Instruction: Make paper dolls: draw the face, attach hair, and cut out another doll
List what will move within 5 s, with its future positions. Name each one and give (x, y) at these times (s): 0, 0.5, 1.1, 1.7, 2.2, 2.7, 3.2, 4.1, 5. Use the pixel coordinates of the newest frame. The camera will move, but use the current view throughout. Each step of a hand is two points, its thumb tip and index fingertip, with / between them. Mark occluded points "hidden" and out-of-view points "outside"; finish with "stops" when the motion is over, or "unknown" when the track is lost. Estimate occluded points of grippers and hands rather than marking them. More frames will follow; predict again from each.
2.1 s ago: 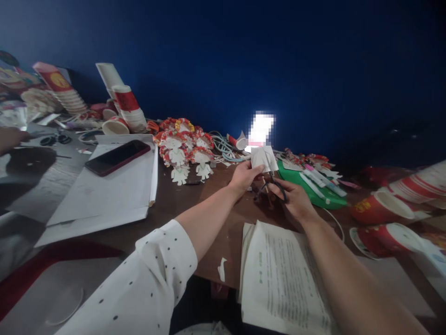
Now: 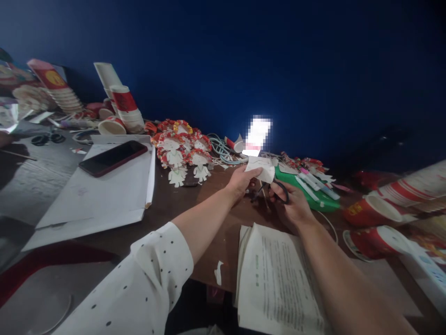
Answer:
white paper cup piece with doll outline: (261, 169) (264, 170) (264, 170) (263, 170) (263, 170) (258, 166) (253, 168) (253, 167) (252, 162)

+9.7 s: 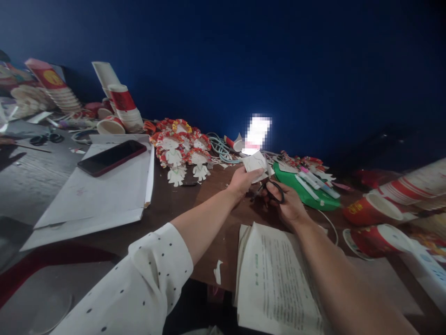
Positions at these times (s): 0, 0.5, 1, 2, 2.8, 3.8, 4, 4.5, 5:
white paper cup piece with doll outline: (256, 166) (257, 167) (257, 169) (260, 171) stops

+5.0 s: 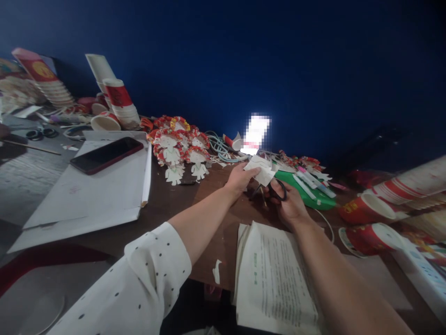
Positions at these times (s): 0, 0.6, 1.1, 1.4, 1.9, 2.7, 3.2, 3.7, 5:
white paper cup piece with doll outline: (262, 169) (262, 170) (262, 169) (260, 166) (255, 162) stops

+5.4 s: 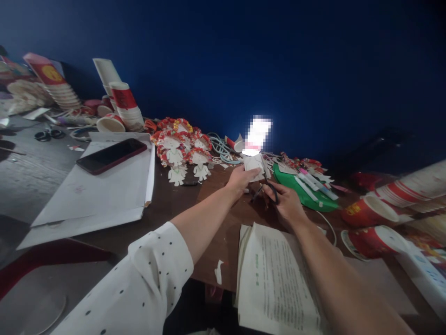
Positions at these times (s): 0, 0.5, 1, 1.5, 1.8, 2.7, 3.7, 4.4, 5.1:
right hand: (262, 185)/(258, 187) (261, 187)/(258, 186) (263, 185)/(258, 186) (263, 185)/(259, 187) (263, 185)/(259, 188) (263, 185)/(262, 183) (266, 183)/(264, 190) (270, 181)/(262, 180) (270, 182)/(263, 181)

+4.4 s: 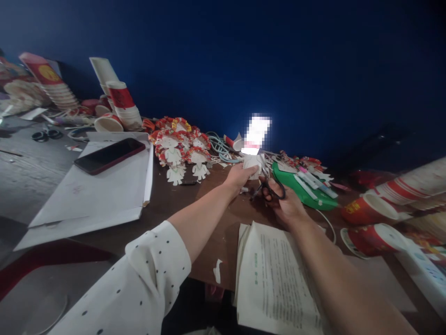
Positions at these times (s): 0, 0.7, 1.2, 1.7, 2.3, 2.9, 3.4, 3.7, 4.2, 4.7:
right hand: (269, 180)/(261, 179) (269, 180)/(262, 180) (269, 181)/(262, 184) (265, 186)/(260, 186) (267, 187)/(265, 194) (267, 187)/(263, 193) (267, 186)/(262, 190) (267, 186)/(262, 190) (267, 186)/(265, 193) (267, 188)/(261, 189)

